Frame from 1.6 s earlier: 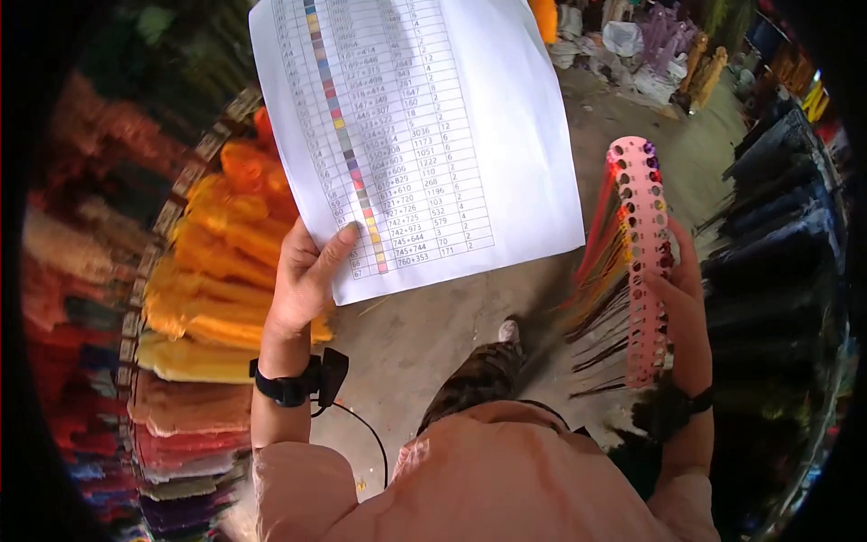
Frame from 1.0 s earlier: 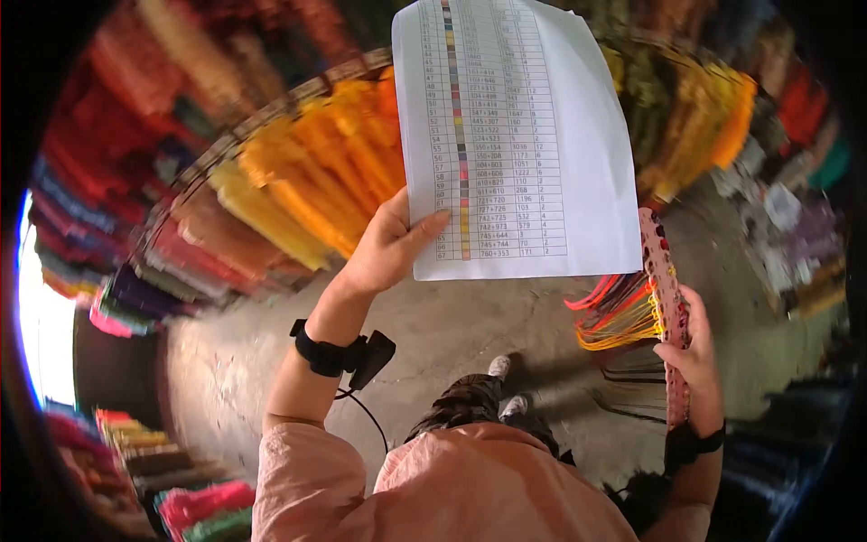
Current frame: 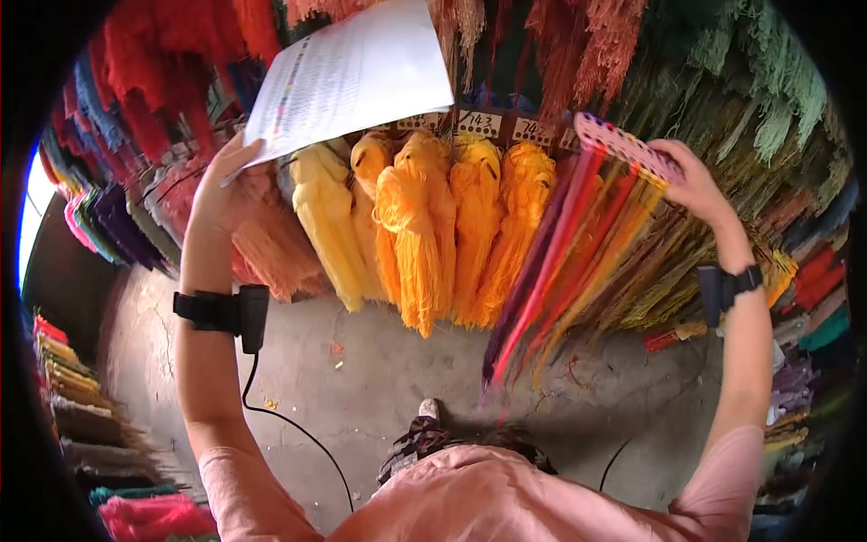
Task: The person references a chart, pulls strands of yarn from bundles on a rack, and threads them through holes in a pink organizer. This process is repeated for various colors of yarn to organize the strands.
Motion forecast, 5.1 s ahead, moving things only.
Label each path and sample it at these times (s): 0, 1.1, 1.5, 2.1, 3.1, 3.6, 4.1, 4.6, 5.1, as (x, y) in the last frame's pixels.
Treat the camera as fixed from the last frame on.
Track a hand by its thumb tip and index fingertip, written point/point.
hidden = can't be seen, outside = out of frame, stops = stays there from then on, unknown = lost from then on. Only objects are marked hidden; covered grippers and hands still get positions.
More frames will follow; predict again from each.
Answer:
white printed color chart: (352, 79) (318, 123) stops
pink perforated yarn organizer: (627, 149) (581, 177) stops
pale yellow yarn strand: hidden hidden hidden hidden hidden (379, 364) (274, 453) (362, 268) (433, 239)
left hand: (256, 146)/(269, 127) (280, 133)/(290, 146) (316, 241)/(325, 245) (359, 244)/(362, 244) (348, 266)/(351, 262) (332, 477)/(332, 478) (307, 419)/(306, 419) (333, 272)/(336, 273) (413, 193)/(420, 198)
right hand: (669, 188)/(654, 150) (343, 264)/(334, 253) (369, 217)/(366, 207) (358, 217)/(361, 209) (364, 220)/(366, 217) (368, 219)/(377, 215) (358, 264)/(354, 239) (389, 269)/(386, 280) (465, 289)/(461, 296)

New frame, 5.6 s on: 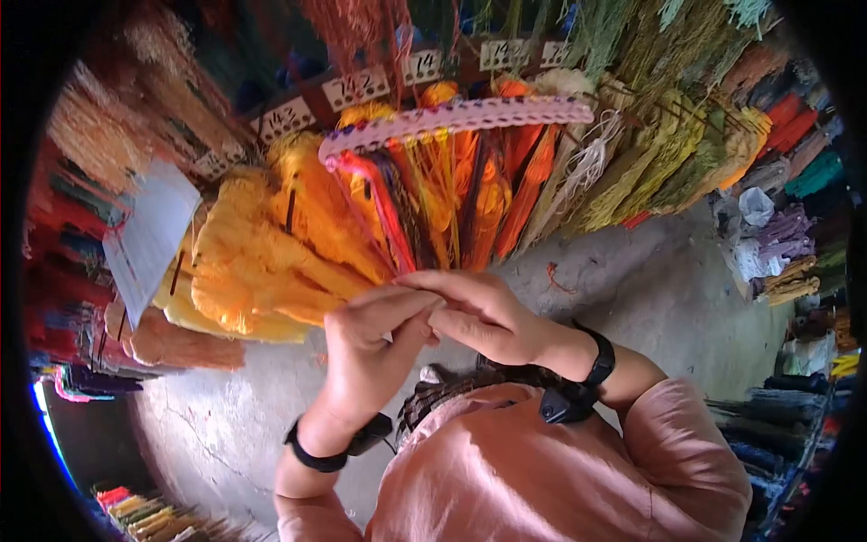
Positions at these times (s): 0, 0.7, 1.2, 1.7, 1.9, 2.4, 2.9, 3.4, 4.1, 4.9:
pink perforated yarn organizer: (454, 118) (454, 118) (445, 129) (445, 127) (444, 129) (436, 124) (417, 127) (357, 153) (304, 213) (304, 213)
pale yellow yarn strand: (356, 240) (491, 105) (468, 111) (465, 120) (466, 120) (480, 129) (427, 261) (408, 271) hidden hidden
golden yellow yarn bundle: hidden hidden hidden hidden hidden hidden hidden hidden (284, 315) (282, 284)
left hand: (426, 317)/(428, 307) (465, 167)/(471, 153) (459, 142)/(467, 139) (463, 134)/(468, 132) (459, 140)/(465, 139) (483, 133)/(490, 125) (342, 363)/(354, 368) (331, 350)/(322, 342) (327, 319)/(315, 300) (278, 265)/(268, 255)
right hand: (428, 329)/(407, 298) (512, 88)/(512, 86) (479, 97)/(479, 95) (472, 105)/(477, 101) (476, 110)/(480, 108) (482, 100)/(471, 94) (484, 124)/(449, 116) (397, 181)/(374, 167) (285, 294)/(269, 283) (262, 273)/(268, 256)

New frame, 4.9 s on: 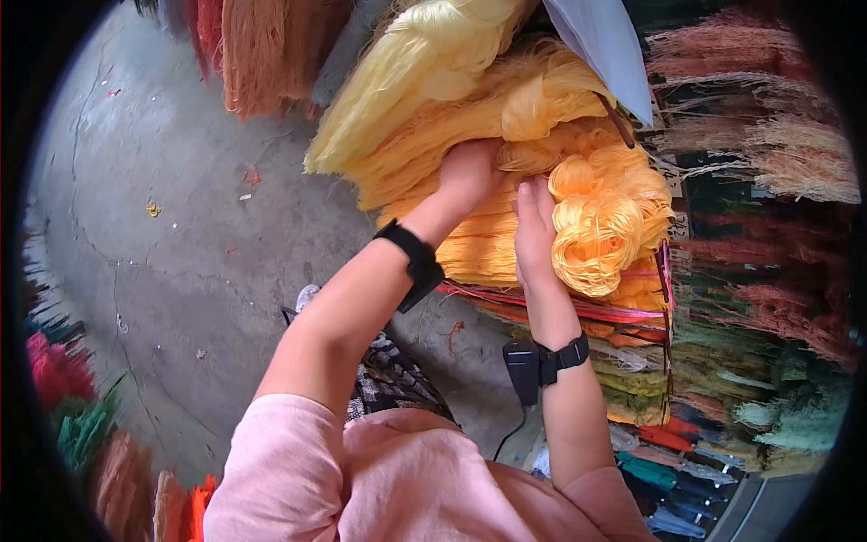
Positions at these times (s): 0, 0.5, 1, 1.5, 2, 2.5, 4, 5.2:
golden yellow yarn strand: hidden hidden hidden hidden hidden hidden (531, 396) (671, 449)
golden yellow yarn bundle: (494, 196) (497, 198) (527, 200) (533, 202) (530, 200) (531, 203) hidden hidden
left hand: (496, 170)/(497, 147) (457, 209)/(460, 185) (510, 190)/(512, 182) (529, 171)/(531, 171) (523, 169)/(525, 175) (522, 180)/(522, 186) (506, 399)/(497, 371) (664, 448)/(670, 442)
right hand: (528, 185)/(528, 171) (548, 183)/(536, 165) (555, 202)/(539, 174) (552, 203)/(538, 174) (554, 192)/(548, 176) (554, 190)/(559, 174) (540, 439)/(512, 414) (682, 447)/(680, 443)

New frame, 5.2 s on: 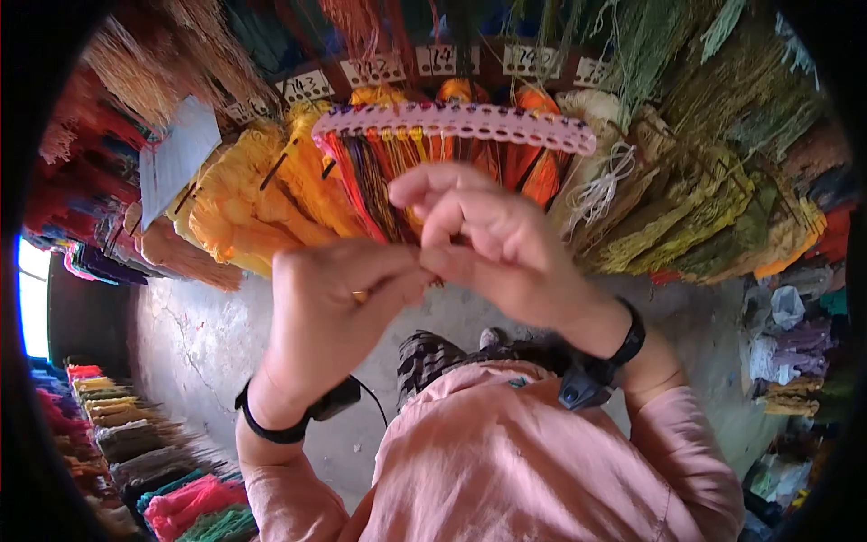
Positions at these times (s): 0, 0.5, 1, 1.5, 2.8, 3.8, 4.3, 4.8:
white printed color chart: (176, 156) (176, 156) (176, 156) (176, 156) (176, 156) (179, 156) (112, 191) (632, 430)
pink perforated yarn organizer: (454, 122) (454, 122) (445, 123) (445, 123) (442, 126) (533, 115) (735, 208) (788, 409)
pale yellow yarn strand: hidden hidden hidden hidden hidden (448, 194) (677, 314) (747, 455)
golden yellow yarn strand: (425, 271) (454, 208) (452, 114) (449, 121) (426, 260) (440, 189) (671, 309) (747, 454)
left hand: (416, 278)/(416, 260) (434, 205)/(435, 209) (448, 144)/(462, 142) (443, 140)/(450, 135) (325, 355)/(334, 363) (157, 210)/(163, 203) (153, 189)/(163, 182) (613, 380)/(610, 368)
right hand: (428, 252)/(430, 248) (476, 212)/(465, 190) (458, 98)/(462, 97) (457, 111)/(462, 110) (473, 138)/(455, 109) (571, 113)/(579, 133) (789, 296)/(783, 273) (781, 459)/(784, 446)

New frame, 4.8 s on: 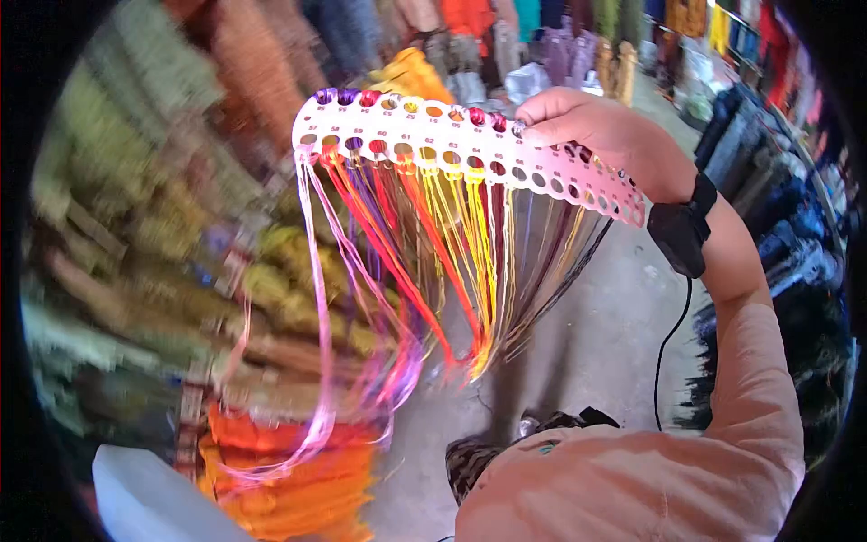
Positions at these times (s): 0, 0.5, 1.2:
white printed color chart: (156, 501) (551, 197) (520, 58)
pink perforated yarn organizer: (471, 146) (613, 134) (584, 40)
left hand: (283, 472)/(288, 464) (580, 248)/(577, 248) (523, 71)/(524, 74)
right hand: (537, 144)/(520, 141) (655, 139)/(652, 140) (599, 42)/(598, 42)

